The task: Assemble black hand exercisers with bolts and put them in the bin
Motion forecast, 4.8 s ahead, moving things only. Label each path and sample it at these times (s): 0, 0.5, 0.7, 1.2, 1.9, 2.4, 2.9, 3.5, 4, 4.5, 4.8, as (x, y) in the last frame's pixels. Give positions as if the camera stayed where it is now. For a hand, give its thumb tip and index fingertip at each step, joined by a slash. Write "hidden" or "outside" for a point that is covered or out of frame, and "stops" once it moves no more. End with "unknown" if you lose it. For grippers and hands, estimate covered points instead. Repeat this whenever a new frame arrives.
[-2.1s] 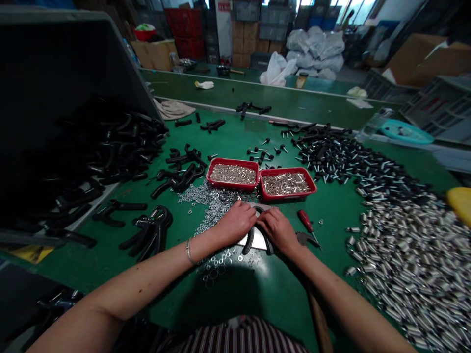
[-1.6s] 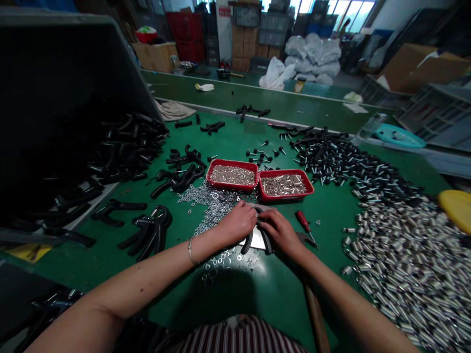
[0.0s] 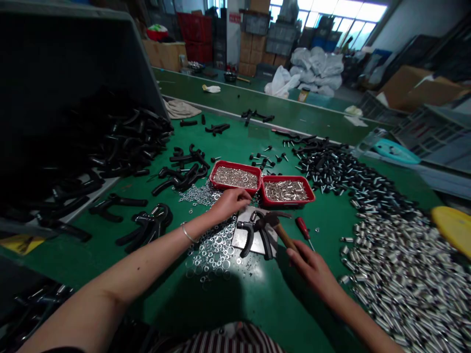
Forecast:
wooden-handled claw hammer: (291, 247) (302, 256) (298, 254) (299, 245) (284, 226) (299, 255) (299, 262) (300, 270) stops
assembled black hand exerciser: (256, 233) (259, 232) (260, 232) (260, 234) (260, 235) (235, 239) hidden hidden hidden hidden hidden
silver coil spring: hidden hidden hidden hidden hidden hidden hidden (350, 259) (315, 235) (270, 239) (269, 243)
left hand: (248, 199)/(251, 199) (257, 209)/(258, 211) (256, 209)/(257, 210) (258, 215)/(255, 211) (256, 235)/(252, 232) (225, 239)/(224, 234) (160, 228)/(165, 217) (196, 211)/(194, 210) (247, 232)/(249, 229) (269, 237)/(268, 234) (267, 245)/(268, 241)
right hand: (289, 250)/(285, 245) (298, 256)/(294, 251) (296, 256)/(291, 252) (299, 247)/(296, 228) (288, 237)/(277, 217) (295, 264)/(296, 246) unknown

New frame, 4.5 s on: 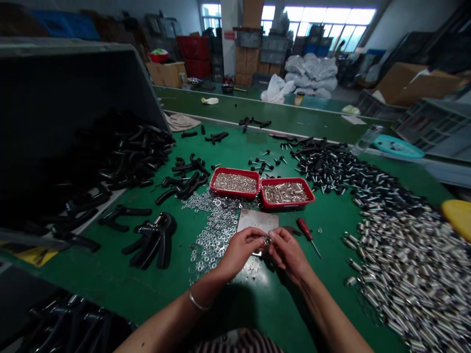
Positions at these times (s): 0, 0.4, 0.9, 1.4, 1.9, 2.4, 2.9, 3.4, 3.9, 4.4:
black exerciser handle with spring mount: (133, 211) (133, 211) (133, 211) (126, 205) (249, 235) (267, 261) (218, 230) (221, 227) (250, 238) (252, 231)
silver coil spring: (267, 240) (267, 245) (282, 240) (269, 252) (279, 242) (273, 246) (220, 208) (221, 211) (247, 216) (252, 211)
left hand: (266, 239)/(265, 236) (264, 247)/(265, 243) (187, 209)/(194, 206) (144, 195)/(132, 198) (253, 242)/(257, 227) (274, 271)/(275, 253) (228, 210)/(228, 214) (231, 212)/(234, 214) (254, 218)/(254, 220) (261, 218)/(259, 219)
right hand: (272, 231)/(273, 238) (271, 241)/(267, 243) (280, 244)/(280, 237) (267, 252)/(268, 247) (277, 240)/(279, 238) (273, 243)/(272, 241) (238, 268)/(237, 268) (240, 250)/(238, 253) (260, 231)/(256, 230) (262, 234)/(256, 224)

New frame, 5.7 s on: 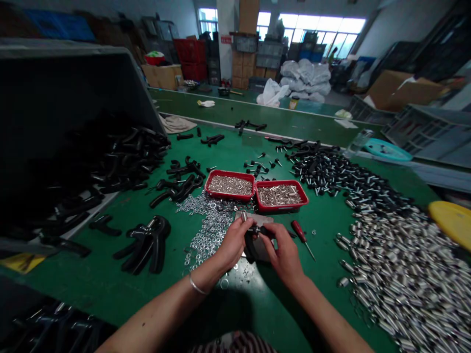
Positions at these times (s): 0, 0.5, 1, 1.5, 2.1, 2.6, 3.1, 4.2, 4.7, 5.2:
wooden-handled claw hammer: (296, 272) (296, 272) (296, 272) (296, 272) (296, 272) (296, 272) (296, 272) (296, 272) (299, 284) (363, 234)
silver coil spring: (244, 218) (246, 216) (238, 216) (243, 220) (245, 225) (247, 228) (268, 231) (265, 230) stops
left hand: (254, 217)/(256, 220) (254, 220)/(253, 222) (246, 219)/(244, 224) (250, 224)/(249, 227) (252, 228)/(253, 228) (253, 228)/(254, 229) (265, 237)/(263, 237) (268, 187)/(267, 185) (259, 225)/(255, 228) (265, 241)/(261, 226)
right hand: (264, 236)/(261, 227) (261, 231)/(259, 241) (251, 234)/(251, 243) (252, 233)/(247, 246) (254, 238)/(256, 242) (257, 239)/(258, 244) (256, 263)/(261, 274) unknown

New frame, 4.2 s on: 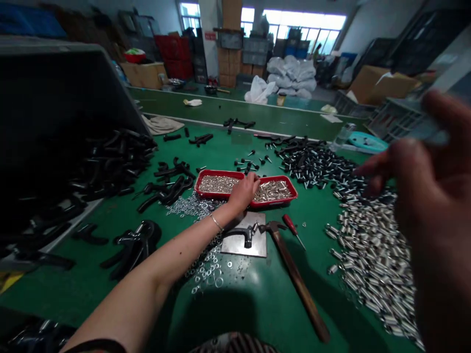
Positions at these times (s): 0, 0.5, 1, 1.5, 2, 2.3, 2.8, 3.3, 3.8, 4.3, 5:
wooden-handled claw hammer: (293, 273) (288, 276) (341, 223) (278, 249) (302, 256) (300, 262) stops
black exerciser handle with spring mount: (241, 233) (241, 236) (242, 238) (242, 237) (243, 236) (242, 237) (241, 256) (237, 266) (252, 278) (248, 273) (262, 283)
silver coil spring: (255, 227) (252, 228) (253, 229) (252, 230) (254, 232) (253, 231) (256, 248) (253, 256) (262, 264) (260, 256) (272, 253)
left hand: (255, 185)/(254, 184) (248, 223)/(245, 226) (255, 238)/(251, 224) (249, 250)/(248, 214) (250, 251)/(247, 217) (248, 251)/(247, 219) (247, 276)/(250, 240) (250, 286)/(252, 254) (257, 290)/(251, 262) (248, 286)/(246, 264) (271, 316)/(259, 273)

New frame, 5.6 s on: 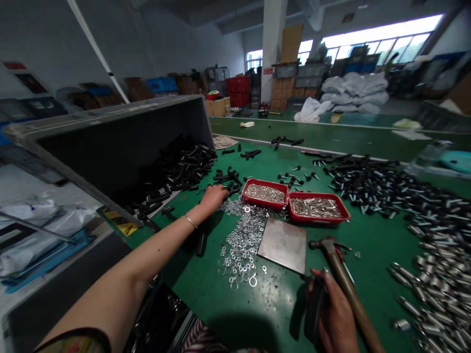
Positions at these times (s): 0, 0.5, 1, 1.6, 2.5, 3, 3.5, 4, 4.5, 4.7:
black exerciser handle with spring mount: (315, 304) (308, 291) (304, 285) (298, 277) (287, 269) (281, 256) stops
black exerciser handle with curved hook: (224, 190) (224, 191) (233, 201) (279, 251) (281, 247) (277, 235) stops
silver coil spring: (324, 274) (315, 262) (309, 253) (303, 243) (294, 242) (291, 242) stops
left hand: (226, 196)/(232, 196) (223, 192)/(229, 193) (241, 190)/(237, 191) (289, 236)/(288, 244) (286, 251)/(282, 247) (289, 230)/(283, 229) (344, 186)/(345, 181) (302, 205)/(301, 208) (295, 206)/(295, 205) (281, 215)/(282, 215)
right hand: (326, 276)/(314, 273) (318, 260)/(307, 262) unknown

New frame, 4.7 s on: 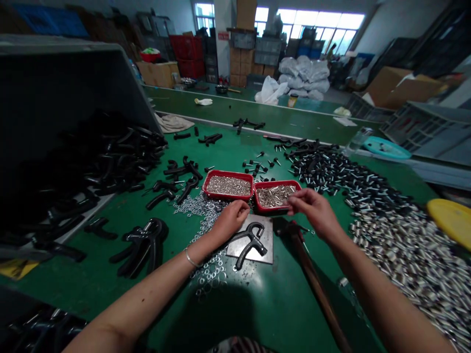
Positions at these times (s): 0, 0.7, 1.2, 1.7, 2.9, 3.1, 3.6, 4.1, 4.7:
wooden-handled claw hammer: (312, 277) (312, 277) (307, 265) (293, 246) (301, 287) stops
red-handled screwdriver: (302, 237) (302, 237) (302, 237) (302, 237) (302, 237) (299, 235) (299, 212) (262, 221) (305, 229)
black exerciser handle with spring mount: (249, 251) (249, 250) (250, 250) (250, 250) (242, 243) stops
black exerciser handle with curved hook: (244, 233) (245, 231) (251, 231) (252, 231) (254, 243) stops
silver coil spring: (259, 233) (259, 233) (259, 233) hidden (244, 225) stops
left hand: (248, 210)/(248, 211) (246, 227)/(244, 231) (254, 230)/(249, 232) (258, 238)/(254, 238) (245, 241)/(244, 227) stops
right hand: (292, 199)/(292, 199) (267, 226)/(265, 229) (296, 251)/(302, 250) (292, 248)/(285, 231) unknown

